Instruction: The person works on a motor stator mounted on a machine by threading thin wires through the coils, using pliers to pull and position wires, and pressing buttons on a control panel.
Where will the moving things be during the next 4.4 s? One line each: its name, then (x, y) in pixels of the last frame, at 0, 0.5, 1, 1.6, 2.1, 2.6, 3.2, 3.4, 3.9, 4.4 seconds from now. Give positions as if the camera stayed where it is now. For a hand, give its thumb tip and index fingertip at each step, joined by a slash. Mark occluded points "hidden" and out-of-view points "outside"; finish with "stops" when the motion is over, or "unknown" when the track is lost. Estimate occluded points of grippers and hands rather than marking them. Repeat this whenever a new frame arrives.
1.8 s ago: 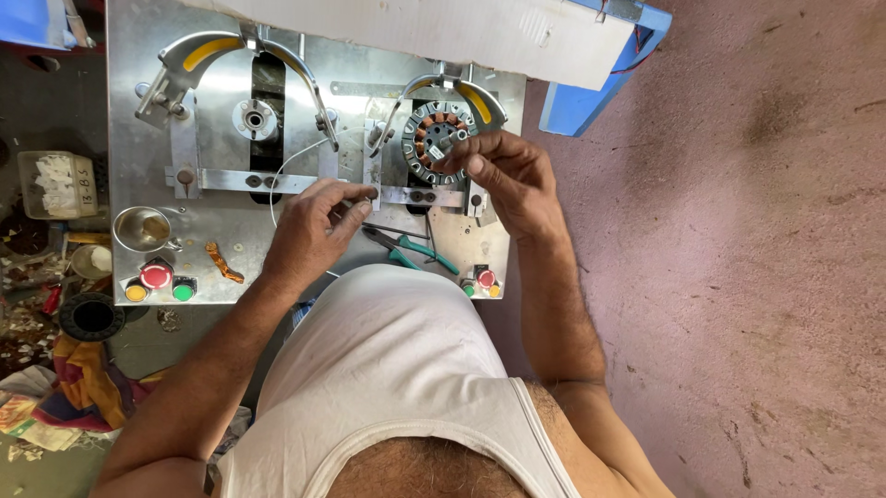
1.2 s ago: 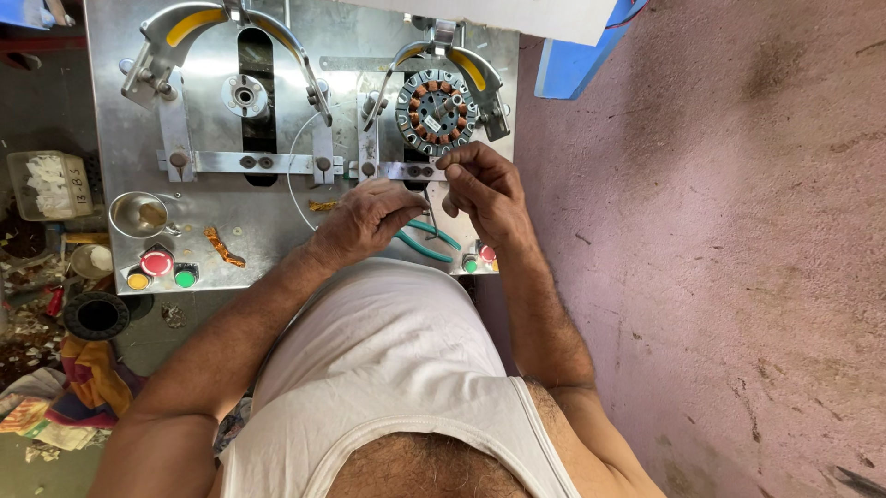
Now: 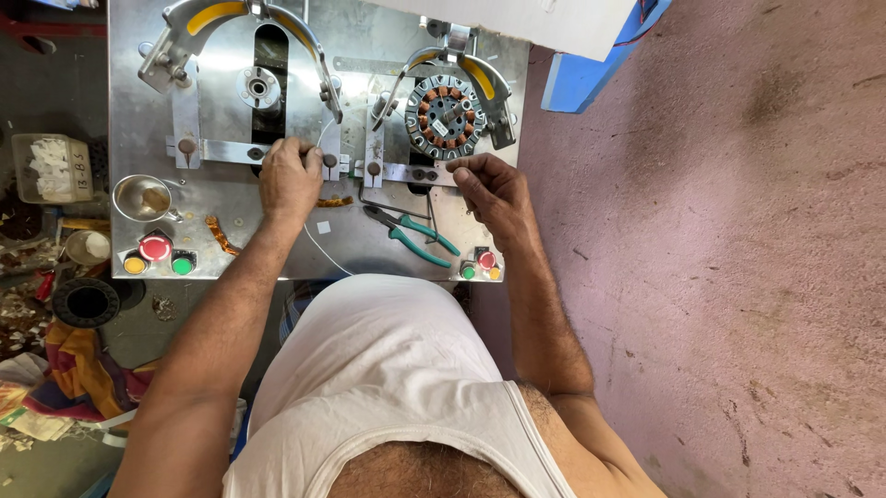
white wire sleeve: (307, 232) (279, 265) (201, 378) hidden hidden hidden hidden hidden hidden hidden
left hand: (318, 150)/(310, 154) (261, 297)/(265, 303) (171, 410)/(164, 426) (320, 243)/(311, 235) (401, 145)/(408, 148) (407, 149)/(411, 152) (414, 135)/(413, 142) (418, 136)/(417, 143) (404, 111)/(407, 114) (412, 98)/(414, 104)
right hand: (455, 172)/(451, 169) (449, 166)/(445, 164) (442, 162)/(438, 159) (428, 192)/(423, 186) (468, 252)/(464, 247) (477, 259)/(487, 238) (484, 267)/(495, 259) (481, 272)/(495, 261) (459, 239)/(467, 232) (447, 218)/(457, 212)

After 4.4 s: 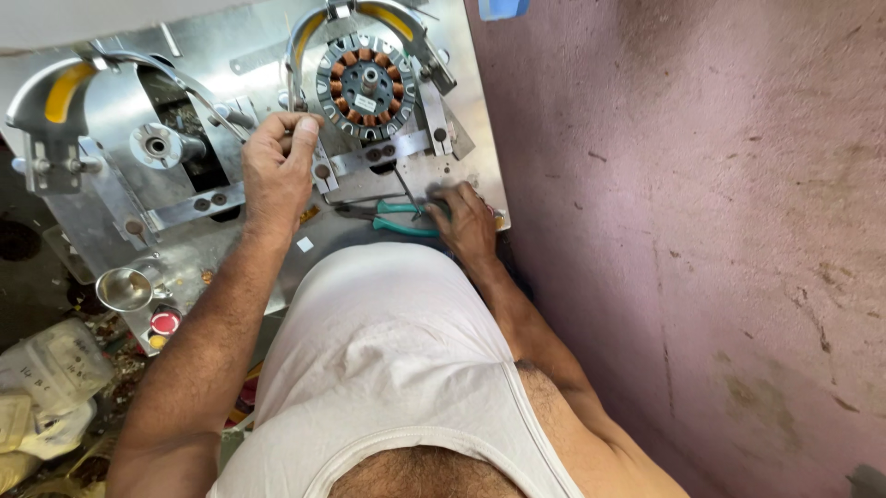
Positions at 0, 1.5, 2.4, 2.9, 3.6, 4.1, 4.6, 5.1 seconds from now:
left hand: (312, 122)/(320, 124) (305, 157)/(315, 156) (305, 155)/(316, 154) (305, 155)/(316, 154) (316, 155)/(327, 154) stops
right hand: (428, 209)/(437, 197) (460, 241)/(478, 206) (467, 226)/(464, 220) (443, 228)/(442, 212) (463, 235)/(467, 212) (460, 235)/(471, 213) (463, 242)/(479, 208) (458, 174)/(470, 147)

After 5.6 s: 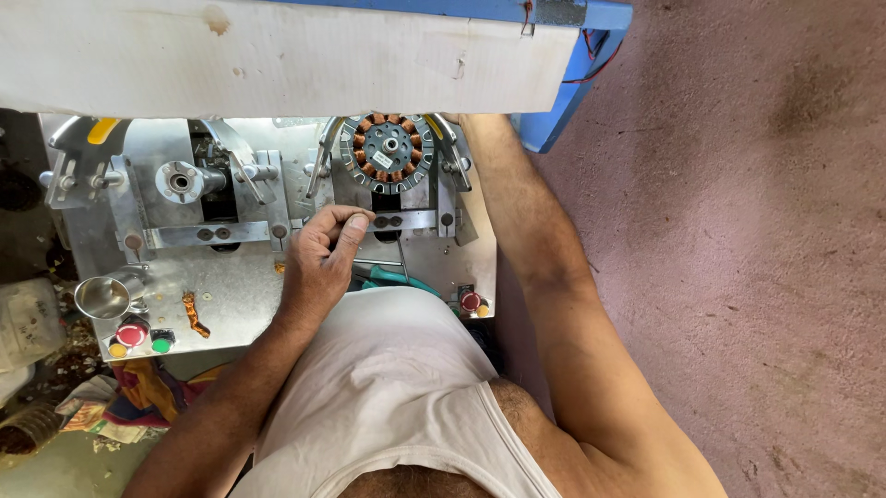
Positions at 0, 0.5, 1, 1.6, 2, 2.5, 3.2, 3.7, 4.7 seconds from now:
teal-handled pliers: (386, 277) (386, 277) (386, 277) (386, 277) (386, 277) (386, 277) (386, 277) (386, 277) (385, 303)
left hand: (363, 220)/(369, 220) (364, 216)/(370, 216) (363, 218)/(371, 217) (363, 220)/(371, 219) (362, 220)/(370, 219) (358, 221)/(368, 220) (281, 195)/(282, 188) (277, 233)/(264, 210) (342, 290)/(356, 271)
right hand: (438, 29)/(431, 37) (438, 22)/(430, 28) (442, 26)/(435, 31) (446, 35)/(439, 37) (444, 37)/(439, 38) (445, 47)/(442, 48) (481, 225)/(493, 204) (380, 286)/(382, 276) (416, 292)/(414, 278)

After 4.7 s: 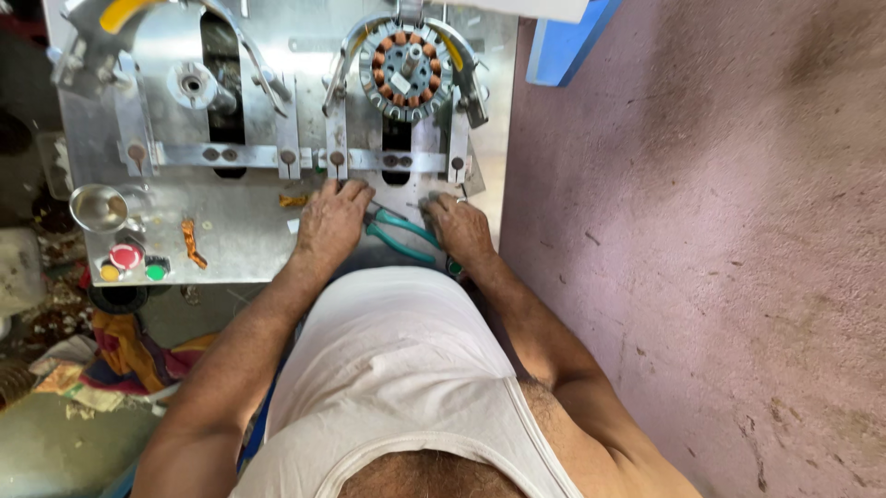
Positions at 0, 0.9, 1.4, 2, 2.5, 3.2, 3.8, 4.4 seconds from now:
teal-handled pliers: (393, 230) (429, 195) stops
large hex key: hidden hidden (414, 159) (382, 100) (385, 107) (392, 98) (384, 101) (375, 127)
left hand: (355, 207)/(370, 188) (356, 196)/(367, 173) (368, 13)/outside outside outside outside/(395, 3) outside/(395, 14) outside/(398, 18)
right hand: (427, 220)/(426, 205) (379, 197)/(383, 187) (418, 169)/(421, 143) (393, 103)/(391, 76) (399, 96)/(394, 77) (401, 93)/(381, 81) (392, 100)/(372, 103) (394, 90)/(370, 94)

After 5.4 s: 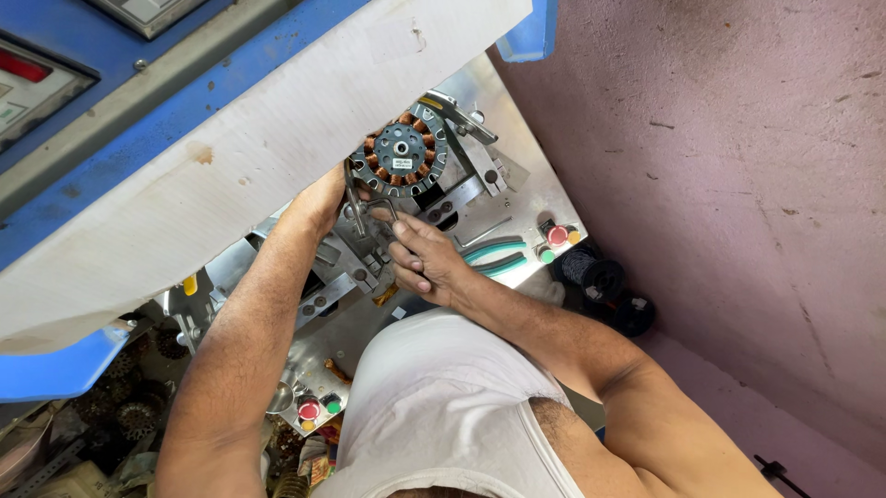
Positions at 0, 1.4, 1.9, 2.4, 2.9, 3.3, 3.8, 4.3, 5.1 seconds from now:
large hex key: (393, 216) (392, 224) (392, 222) (395, 250) (390, 243) (392, 244) (405, 225) (392, 230) (395, 258)
left hand: (341, 130)/(362, 153) (339, 143)/(361, 165) (337, 146)/(360, 165) (336, 141)/(358, 155) (333, 145)/(342, 149) (339, 147)/(347, 154) (337, 139)/(352, 150) (336, 141)/(357, 155) (337, 142)/(359, 156)
right hand: (396, 221)/(373, 215) (391, 229)/(378, 225) (390, 231)/(377, 224) (391, 229)/(377, 226) (381, 218)/(368, 223) (388, 219)/(370, 223) (407, 235)/(398, 233) (393, 238)/(383, 236) (388, 236)/(375, 240)

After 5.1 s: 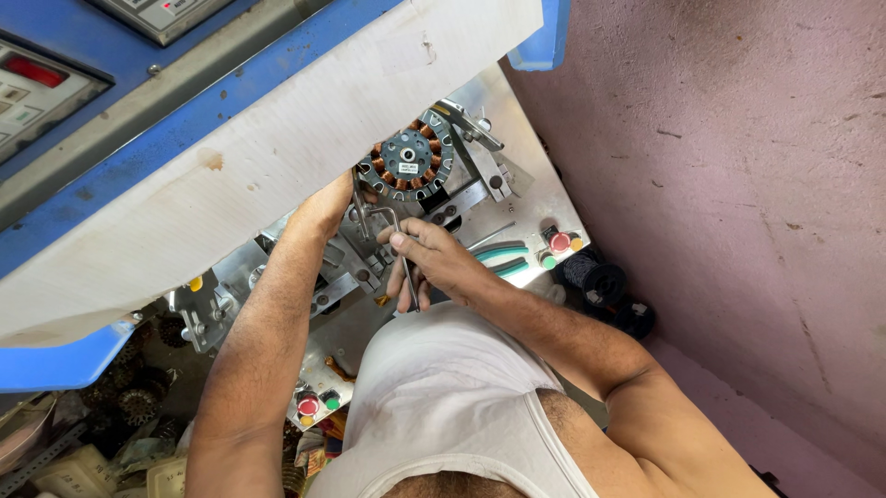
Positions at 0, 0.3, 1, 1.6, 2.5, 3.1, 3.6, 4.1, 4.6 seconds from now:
large hex key: (403, 257) (402, 246) (399, 255) (403, 249) (396, 220) (485, 193) (543, 175) (538, 134) (491, 120)
left hand: (349, 139)/(368, 153) (351, 138)/(366, 152) (348, 142)/(369, 157) (349, 129)/(375, 146) (355, 153)/(362, 147) (455, 282)/(456, 273) (452, 167)/(448, 151) (451, 150)/(448, 137) (454, 154)/(449, 142)
right hand: (397, 236)/(382, 239) (405, 274)/(385, 238) (389, 273)/(391, 251) (385, 270)/(392, 246) (377, 267)/(381, 237) (514, 305)/(500, 283) (549, 188)/(536, 165) (556, 115)/(540, 120) (502, 128)/(497, 119)

